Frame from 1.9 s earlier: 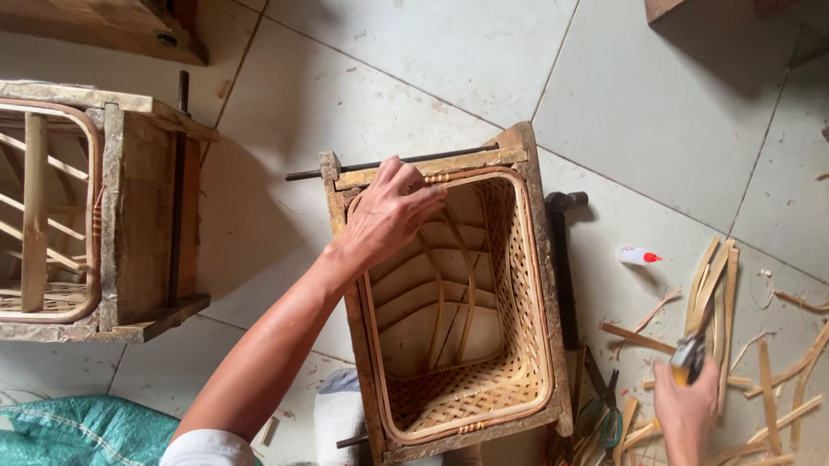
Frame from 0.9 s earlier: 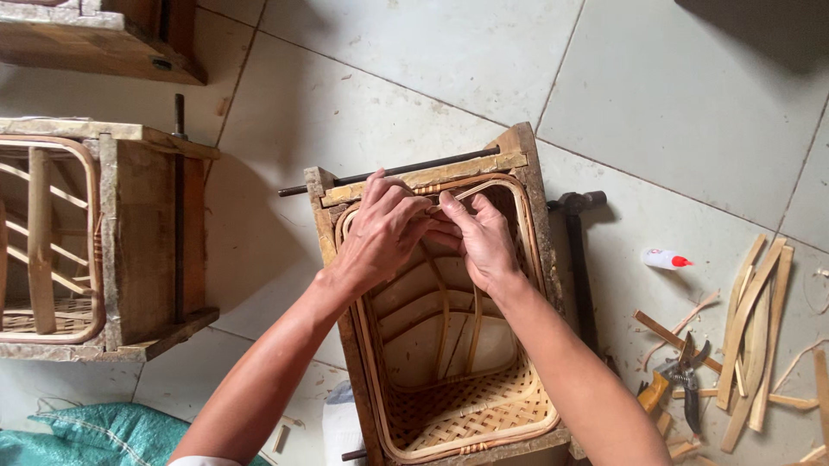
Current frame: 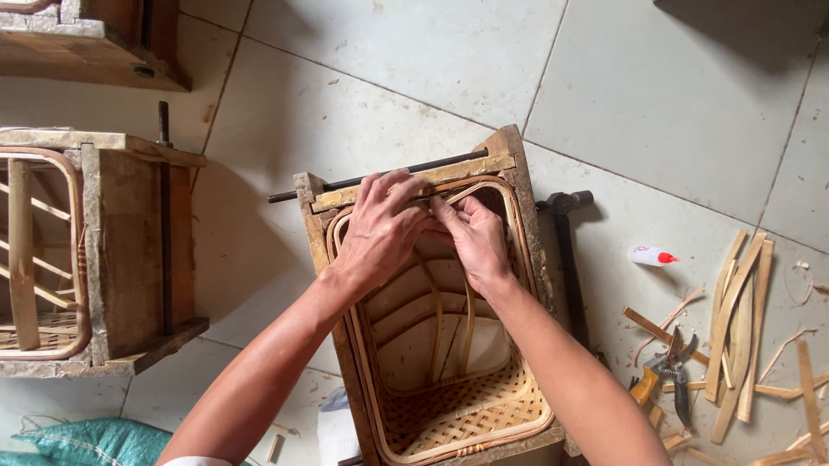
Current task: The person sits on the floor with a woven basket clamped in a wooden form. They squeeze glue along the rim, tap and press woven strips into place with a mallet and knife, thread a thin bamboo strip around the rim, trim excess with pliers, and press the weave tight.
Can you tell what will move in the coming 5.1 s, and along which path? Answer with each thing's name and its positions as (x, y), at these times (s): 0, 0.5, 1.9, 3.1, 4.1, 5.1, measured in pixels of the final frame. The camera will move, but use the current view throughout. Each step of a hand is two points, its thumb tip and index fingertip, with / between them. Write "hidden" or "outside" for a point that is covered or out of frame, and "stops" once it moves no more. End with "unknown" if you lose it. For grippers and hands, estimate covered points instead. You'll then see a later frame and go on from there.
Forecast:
woven basket in wooden form: (438, 317) (439, 317) (435, 322) (434, 315) (437, 319) (419, 313)
left hand: (428, 221)/(428, 205) (429, 220)/(423, 213) (408, 233)/(410, 219) (402, 230)/(401, 223) (400, 224)/(408, 192) (399, 210)/(400, 182)
right hand: (437, 207)/(436, 207) (505, 200)/(523, 193) (332, 326)/(327, 311) (338, 325)/(319, 297) (516, 271)/(486, 251) (528, 245)/(520, 234)

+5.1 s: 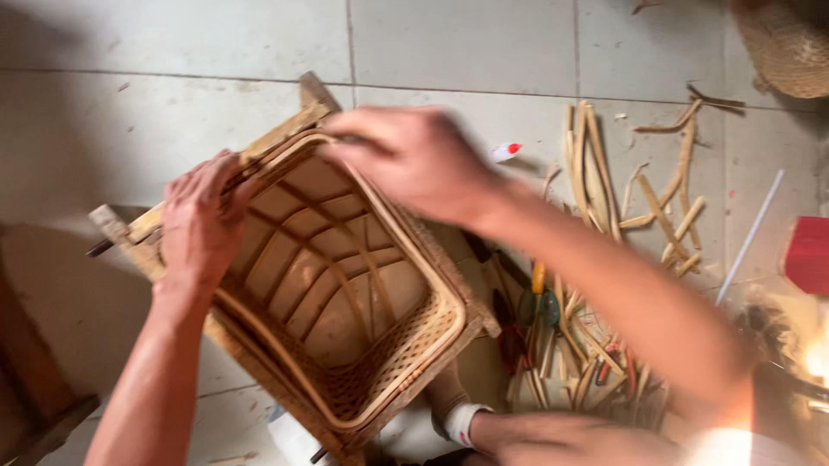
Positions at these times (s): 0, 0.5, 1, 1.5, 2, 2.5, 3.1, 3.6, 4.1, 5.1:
woven basket in wooden form: (317, 274) (295, 274) (294, 274) (320, 265) (318, 266) (324, 267) (327, 267) (325, 268) (330, 271) (324, 302)
ball-peen hammer: (475, 246) (475, 246) (475, 246) (475, 246) (475, 246) (475, 246) (475, 246) (475, 246) (475, 246) (432, 167)
long bamboo strip: (579, 162) (573, 171) (553, 196) (493, 214) (394, 217) (384, 222) (381, 225) (383, 231) (380, 233) (319, 231)
left hand: (250, 185)/(237, 158) (218, 197)/(210, 182) (221, 195)/(214, 177) (250, 178)/(249, 159) (256, 178)/(256, 158) (252, 183)/(250, 150) (243, 189)/(272, 146) (242, 197)/(268, 150) (255, 192)/(212, 181) (180, 319)/(143, 339)
right hand: (355, 157)/(350, 153) (584, 157)/(593, 150) (546, 163)/(557, 162) (467, 125)/(451, 93) (325, 153)/(312, 126) (314, 172)/(298, 149) (300, 186)/(287, 167) (302, 196)/(285, 172) (323, 215)/(308, 174) (414, 175)/(433, 157)

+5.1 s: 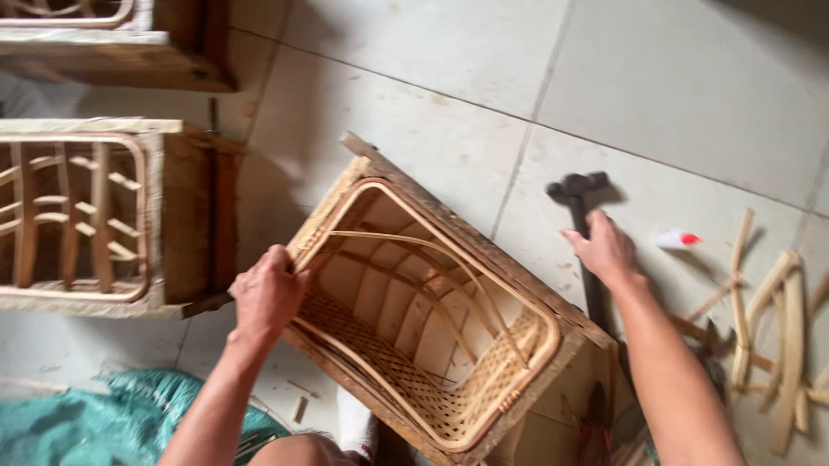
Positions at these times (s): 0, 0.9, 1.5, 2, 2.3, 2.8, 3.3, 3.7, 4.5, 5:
woven basket in wooden form: (421, 311) (438, 303) (427, 303) (434, 305) (413, 306) (395, 304) (375, 304) stops
ball-peen hammer: (584, 233) (326, 354) (293, 369) (264, 344) (382, 263) (543, 284) (562, 339) (558, 383) (594, 389) (555, 334)
left hand: (313, 268)/(285, 271) (317, 280)/(297, 278) (350, 255)/(326, 251) (347, 248)/(321, 247) (335, 249)/(314, 230) (301, 271)/(279, 260) (478, 259)/(475, 202) (487, 242)/(480, 213) (502, 255)/(478, 207) (477, 249)/(461, 198)
right hand: (560, 232)/(590, 221) (372, 306)/(339, 323) (317, 376)/(333, 375) (293, 358)/(308, 346) (395, 275)/(398, 292) (543, 288)/(542, 286) (563, 339)/(558, 337) (550, 384)/(551, 381) (582, 385)/(581, 380) (546, 324)/(565, 312)

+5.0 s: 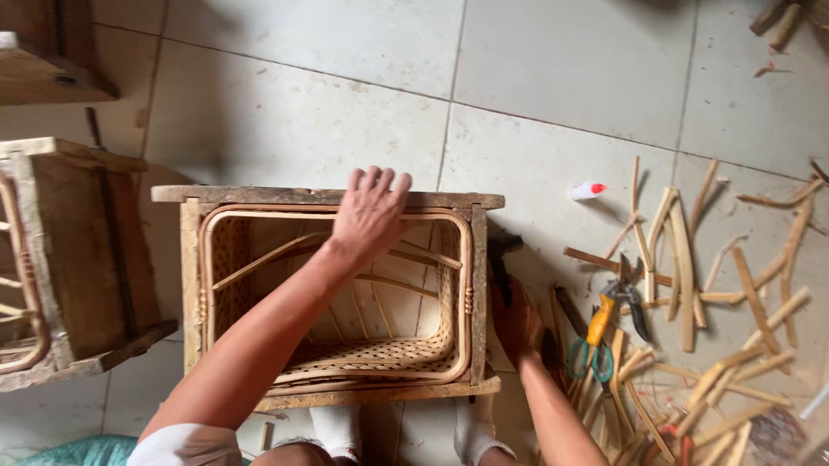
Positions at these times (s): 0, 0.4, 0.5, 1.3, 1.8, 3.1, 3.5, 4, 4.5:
woven basket in wooden form: (334, 295) (342, 298) (344, 298) (351, 298) (312, 300) (325, 297) (336, 296) (344, 300) (341, 303)
ball-peen hammer: (504, 285) (457, 315) stops
red-handled pliers: (550, 380) (550, 380) (550, 380) (550, 380) (550, 380) (563, 391) (479, 311) (437, 280) (446, 282)
left hand: (420, 224)/(395, 177) (324, 224)/(317, 172) (325, 227)/(312, 182) (346, 214)/(344, 181) (426, 226)/(407, 182) (447, 218)/(408, 187) (455, 222)/(419, 192) (433, 202)/(428, 196) (438, 205)/(431, 199)
right hand: (493, 281)/(506, 266) (485, 264)/(471, 269) (427, 246)/(406, 257) (405, 229)/(395, 234) (597, 352)/(599, 346) (552, 403)/(566, 386) (487, 343)/(463, 319) (441, 295)/(424, 275) (454, 304)/(436, 291)

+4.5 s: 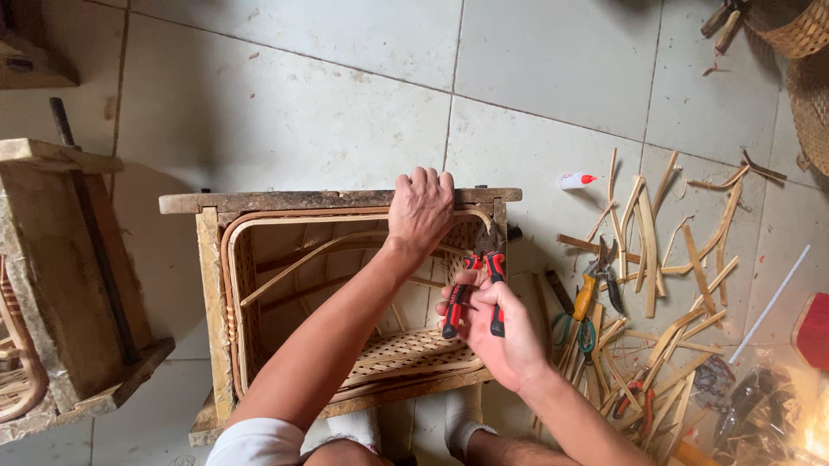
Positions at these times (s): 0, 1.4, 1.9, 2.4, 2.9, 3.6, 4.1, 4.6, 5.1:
woven basket in wooden form: (352, 300) (350, 285) (346, 285) (347, 282) stops
ball-peen hammer: (513, 236) (513, 236) (513, 236) (513, 236) (513, 236) (516, 275) (593, 272) (569, 268) (564, 286)
red-handled pliers: (479, 274) (531, 239) (519, 225) (509, 221) (548, 234) (545, 292) stops
left hand: (443, 198)/(437, 192) (428, 189)/(424, 176) (422, 193)/(419, 166) (420, 191)/(416, 158) (421, 192)/(411, 164) (395, 208)/(402, 196) (401, 203)/(406, 196) (397, 205)/(403, 194) (443, 215)/(401, 163)
right hand: (482, 294)/(461, 283) (511, 274)/(516, 283) (525, 256)/(532, 208) (519, 254)/(526, 206) (534, 265)/(556, 230) (508, 284)/(508, 265) (548, 269)/(538, 268) (514, 242)/(513, 216) (529, 282)/(527, 257)

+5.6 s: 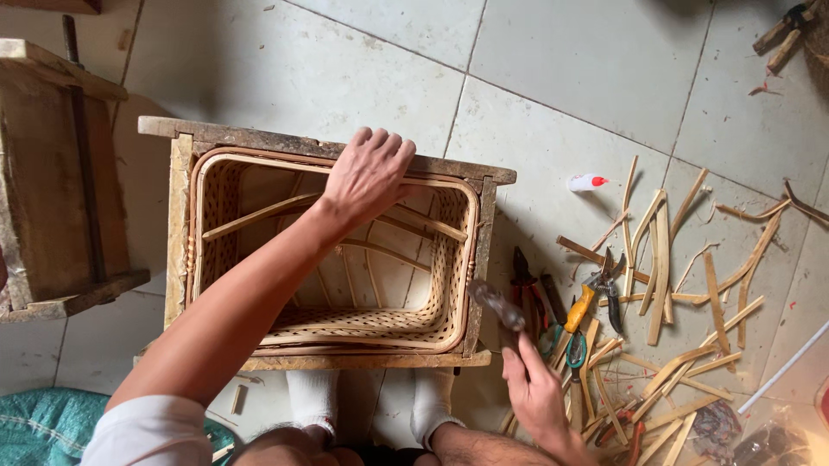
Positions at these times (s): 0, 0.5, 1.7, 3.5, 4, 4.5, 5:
woven basket in wooden form: (330, 249) (345, 250) (336, 253) (313, 262) (301, 255) (301, 260) (359, 249)
ball-peen hammer: (518, 343) (502, 370) (485, 380) (485, 398) stops
flat bamboo strip: hidden hidden hidden hidden (561, 387) (532, 386) (615, 244)
left hand: (425, 195)/(400, 143) (405, 188)/(365, 135) (225, 309)/(189, 289) (237, 390)/(233, 344) (266, 364)/(251, 317) (317, 362)/(302, 324) (242, 273)/(180, 249)
right hand: (510, 359)/(514, 330) (499, 371)/(505, 355) (488, 380)/(499, 373) (496, 391)/(503, 383) (555, 400)/(571, 393) (529, 374)/(532, 367) (605, 276)/(622, 230)

